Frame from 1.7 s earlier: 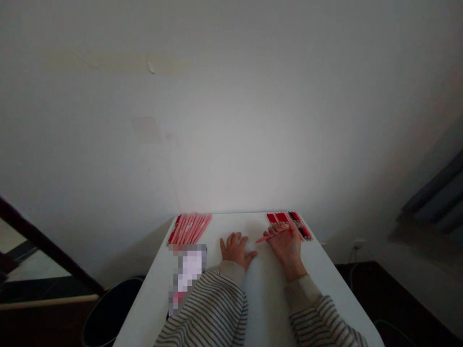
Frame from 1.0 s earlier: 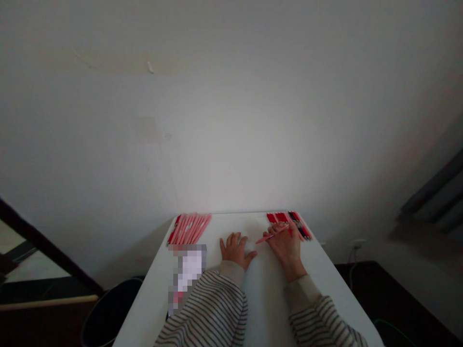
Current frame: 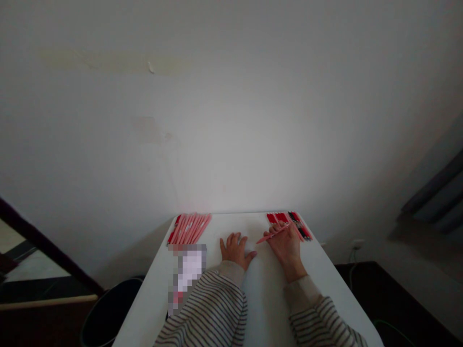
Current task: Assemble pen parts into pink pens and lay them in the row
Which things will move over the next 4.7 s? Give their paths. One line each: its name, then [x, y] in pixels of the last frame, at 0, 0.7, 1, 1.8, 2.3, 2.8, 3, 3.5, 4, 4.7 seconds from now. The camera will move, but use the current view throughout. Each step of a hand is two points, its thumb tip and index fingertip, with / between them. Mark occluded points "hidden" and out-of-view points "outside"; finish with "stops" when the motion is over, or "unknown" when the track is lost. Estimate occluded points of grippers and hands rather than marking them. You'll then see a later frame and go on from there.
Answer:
pink pen: [273, 234] [276, 228] [263, 235] [255, 240] [258, 235] [270, 227] [272, 227] [272, 225] [272, 226] [269, 231]
left hand: [255, 252]/[247, 238] [250, 245]/[244, 236] [246, 240]/[242, 229] [238, 237]/[240, 237] [243, 232]/[243, 227] [261, 228]/[261, 220] [264, 228]/[263, 220] [267, 229]/[266, 221] [267, 230]/[266, 220] [245, 240]/[242, 231]
right hand: [290, 221]/[283, 226] [274, 228]/[277, 218] [263, 239]/[262, 232] [267, 243]/[264, 237] [272, 241]/[268, 237] [278, 236]/[278, 232] [278, 235]/[278, 231] [278, 236]/[279, 233] [278, 236]/[278, 233] [263, 238]/[255, 232]

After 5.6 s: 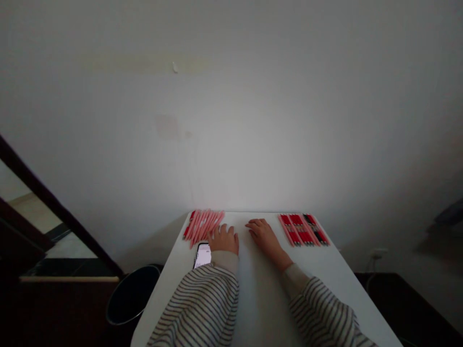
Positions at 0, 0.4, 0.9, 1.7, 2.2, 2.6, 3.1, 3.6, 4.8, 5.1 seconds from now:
bunch of pink pens: [203, 226] [202, 224] [201, 225] [200, 225] [202, 224] [210, 224] [219, 223] [218, 224] [225, 223] [225, 223]
left hand: [235, 235]/[233, 228] [206, 237]/[206, 232] [204, 238]/[205, 235] [204, 237]/[203, 231] [206, 232]/[199, 221] [213, 232]/[208, 222] [227, 231]/[220, 221] [226, 232]/[219, 221] [266, 237]/[264, 233] [263, 236]/[263, 235]
right hand: [252, 231]/[245, 226] [225, 226]/[218, 220] [216, 227]/[211, 223] [217, 227]/[213, 224] [218, 228]/[211, 225] [223, 228]/[215, 223] [232, 226]/[225, 219] [233, 225]/[228, 222] [279, 234]/[276, 230] [279, 238]/[276, 235]

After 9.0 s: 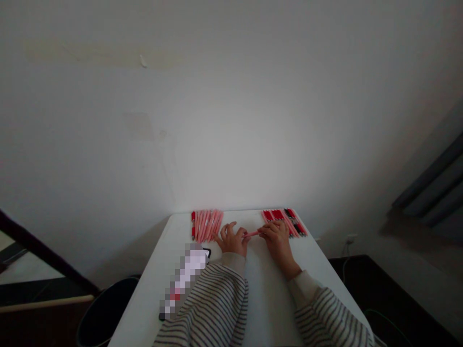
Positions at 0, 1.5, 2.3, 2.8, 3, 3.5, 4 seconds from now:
pink pen rear barrel: [245, 237] [234, 230] [235, 230] stops
pink pen front barrel: [256, 233] [267, 229] [263, 228] [255, 237] [255, 237] [255, 236] [260, 231]
left hand: [248, 237]/[246, 235] [234, 231]/[230, 233] [236, 233]/[231, 233] [246, 239]/[245, 236] [247, 240]/[247, 237] [250, 239]/[248, 238] [245, 234]/[244, 238]
right hand: [261, 233]/[258, 230] [269, 229]/[267, 226] [264, 230]/[262, 227] [262, 235]/[254, 232] [262, 236]/[254, 233] [261, 236]/[254, 233] [263, 233]/[258, 229]

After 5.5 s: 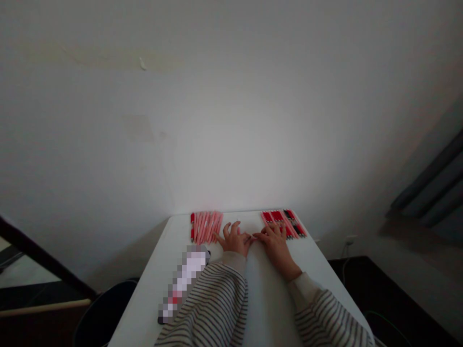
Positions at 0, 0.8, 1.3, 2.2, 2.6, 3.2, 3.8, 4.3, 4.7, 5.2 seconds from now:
pink pen front barrel: [256, 238] [257, 237] [260, 234] [262, 233] [262, 233] [266, 231] [263, 234] [260, 238] [256, 237] [256, 236]
left hand: [252, 240]/[251, 238] [251, 240]/[251, 238] [251, 241]/[252, 239] [253, 242]/[253, 239] [254, 242]/[253, 240] [250, 240]/[249, 239] [250, 241]/[248, 239] [246, 239]/[245, 236] [241, 236]/[239, 233] [242, 238]/[237, 236]
right hand: [260, 239]/[253, 234] [266, 236]/[259, 231] [270, 231]/[265, 225] [271, 229]/[269, 223] [271, 229]/[268, 224] [275, 226]/[272, 223] [271, 229]/[270, 224] [265, 227]/[263, 224] [257, 226]/[253, 224] [259, 226]/[255, 223]

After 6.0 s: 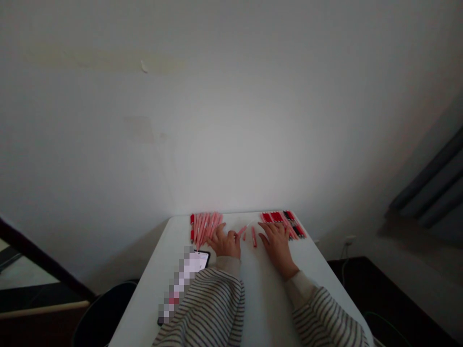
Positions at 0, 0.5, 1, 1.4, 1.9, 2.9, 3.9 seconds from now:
thin white pen refill: [245, 227] [252, 234] [256, 232] stops
left hand: [237, 235]/[236, 236] [238, 235]/[238, 235] [234, 232]/[232, 233] [231, 232]/[230, 233] [232, 232]/[230, 233] [228, 232]/[227, 233] [230, 234]/[224, 236]
right hand: [262, 233]/[259, 224] [260, 236]/[258, 235] [267, 234]/[264, 233] stops

